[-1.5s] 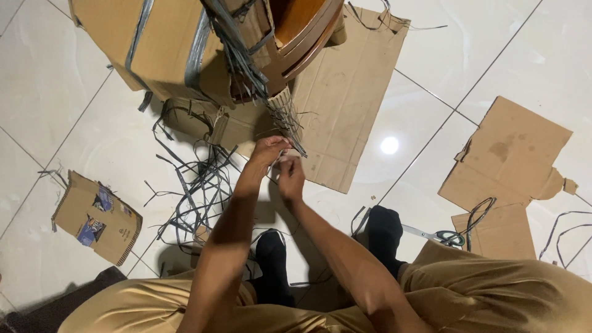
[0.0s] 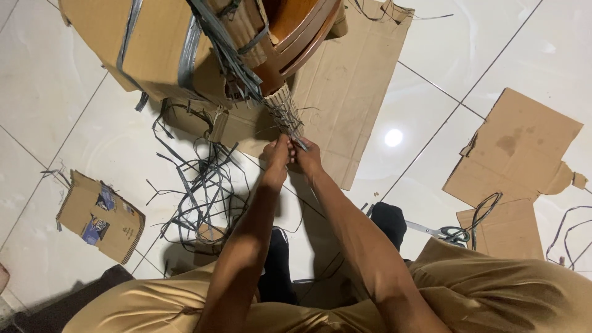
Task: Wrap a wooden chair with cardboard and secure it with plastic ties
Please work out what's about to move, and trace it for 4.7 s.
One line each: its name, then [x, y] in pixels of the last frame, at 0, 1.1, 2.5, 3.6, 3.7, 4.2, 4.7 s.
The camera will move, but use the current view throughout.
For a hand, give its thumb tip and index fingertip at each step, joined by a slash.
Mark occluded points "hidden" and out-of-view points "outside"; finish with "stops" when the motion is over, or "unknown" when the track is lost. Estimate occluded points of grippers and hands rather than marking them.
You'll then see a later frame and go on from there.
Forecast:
right hand: [300, 142]/[298, 140] [311, 128]/[309, 131] [313, 126]/[312, 111] [299, 145]/[295, 146] [297, 146]/[293, 147] [303, 147]/[321, 126] [298, 149]/[299, 134]

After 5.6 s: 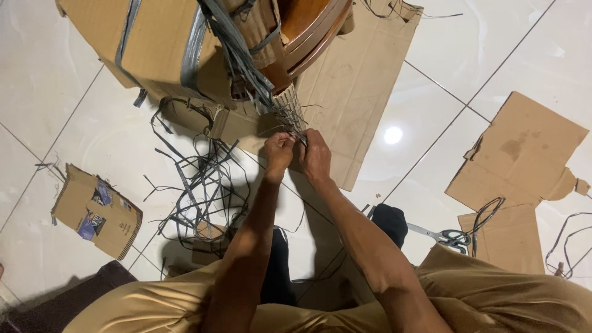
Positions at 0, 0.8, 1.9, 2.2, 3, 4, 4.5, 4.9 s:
gray plastic tie: [297, 138] [297, 139] [300, 136] [299, 137] [335, 121] stops
gray plastic tie: hidden hidden hidden hidden hidden hidden [139, 225] [191, 185]
left hand: [292, 138]/[291, 137] [292, 140]/[288, 137] [294, 140]/[290, 136] [282, 137]/[280, 136] [272, 104]/[264, 96] [392, 184]/[394, 199] [273, 209]/[256, 207] [194, 189]/[194, 191]
right hand: [303, 142]/[301, 139] [298, 142]/[296, 138] [301, 138]/[298, 133] [310, 128]/[305, 131] [393, 32]/[400, 11] [397, 17]/outside unknown

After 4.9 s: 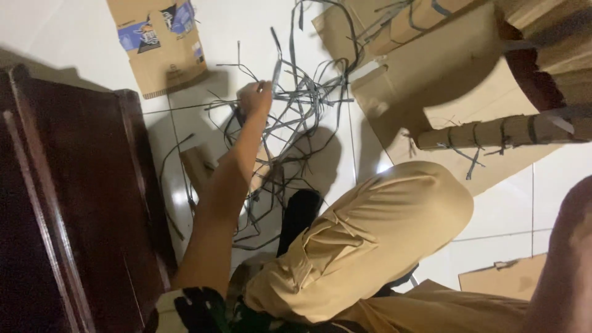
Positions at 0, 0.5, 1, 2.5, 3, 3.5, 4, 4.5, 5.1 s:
gray plastic tie: [275, 79] [279, 42] [351, 38] [414, 157] [397, 160] [434, 158] [424, 168] [425, 170] [431, 170]
left hand: [270, 83]/[264, 83] [270, 49]/[277, 33] [325, 53]/[351, 18] [384, 133]/[389, 136] [371, 143]/[365, 144] [400, 152]/[399, 155] [391, 159]/[387, 162] [411, 183]/[408, 184] [416, 161]/[416, 160]

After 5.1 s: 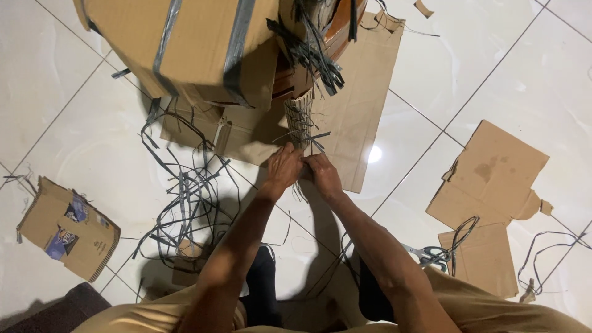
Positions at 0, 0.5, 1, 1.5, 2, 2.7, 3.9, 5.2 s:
gray plastic tie: [301, 165] [303, 164] [303, 160] [309, 154] [299, 154] [299, 150] [305, 146] [306, 157]
left hand: [299, 159]/[300, 157] [302, 152]/[298, 166] [307, 150]/[302, 162] [274, 148]/[279, 145] [257, 147]/[253, 151] [283, 145]/[277, 142] [296, 148]/[293, 148] [301, 151]/[299, 152]
right hand: [307, 167]/[303, 162] [308, 165]/[303, 162] [307, 162]/[302, 161] [326, 153]/[320, 156] [333, 139]/[331, 145] [307, 156]/[308, 158] [312, 143]/[317, 155] [306, 159]/[304, 164]

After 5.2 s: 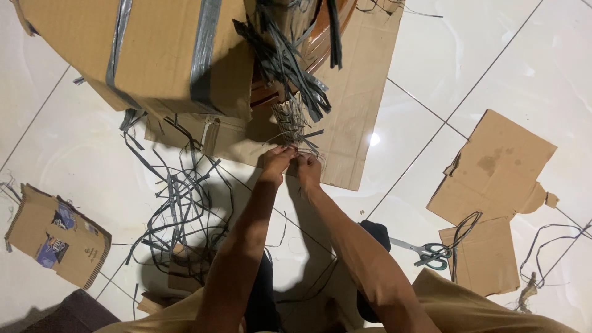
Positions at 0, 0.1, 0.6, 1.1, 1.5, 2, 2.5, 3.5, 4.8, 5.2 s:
gray plastic tie: [299, 152] [299, 151] [299, 152] [298, 149] [295, 146] [296, 146] [294, 148] [295, 143] [296, 140] [299, 139]
left hand: [294, 146]/[292, 147] [295, 147]/[292, 146] [295, 148]/[293, 148] [294, 147]/[292, 147] [293, 150]/[287, 145] [293, 152]/[289, 150] [282, 147]/[280, 146] [274, 140]/[272, 137] [282, 144]/[279, 141] [288, 147]/[286, 142]
right hand: [299, 155]/[298, 160] [301, 155]/[300, 159] [300, 156]/[294, 160] [303, 150]/[302, 149] [298, 146]/[298, 147] [298, 143]/[296, 149] [303, 143]/[303, 147] [308, 140]/[309, 141] [309, 117]/[309, 119] [310, 123]/[311, 129]

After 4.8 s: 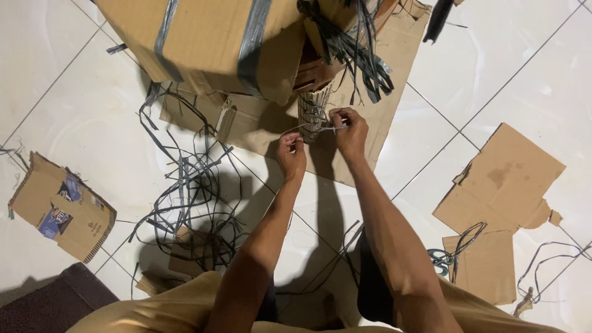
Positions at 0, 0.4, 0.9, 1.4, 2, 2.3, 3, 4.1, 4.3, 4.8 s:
gray plastic tie: [314, 135] [316, 135] [321, 135] [324, 138] [315, 142] [316, 143] [316, 144] [317, 142] [319, 142] [320, 153]
left hand: [298, 139]/[296, 135] [304, 141]/[302, 137] [313, 137]/[318, 135] [311, 139]/[315, 136] [308, 141]/[313, 141] [308, 141]/[312, 143] [301, 145]/[303, 145] [310, 143]/[308, 140] [310, 145]/[308, 142] [314, 148]/[304, 144]
right hand: [331, 113]/[331, 115] [330, 120]/[332, 125] [331, 117]/[334, 121] [334, 126]/[331, 132] [319, 144]/[319, 143] [321, 146]/[321, 146] [328, 146]/[328, 146] [326, 142]/[328, 139] [334, 134]/[331, 137] [332, 153]/[320, 161]

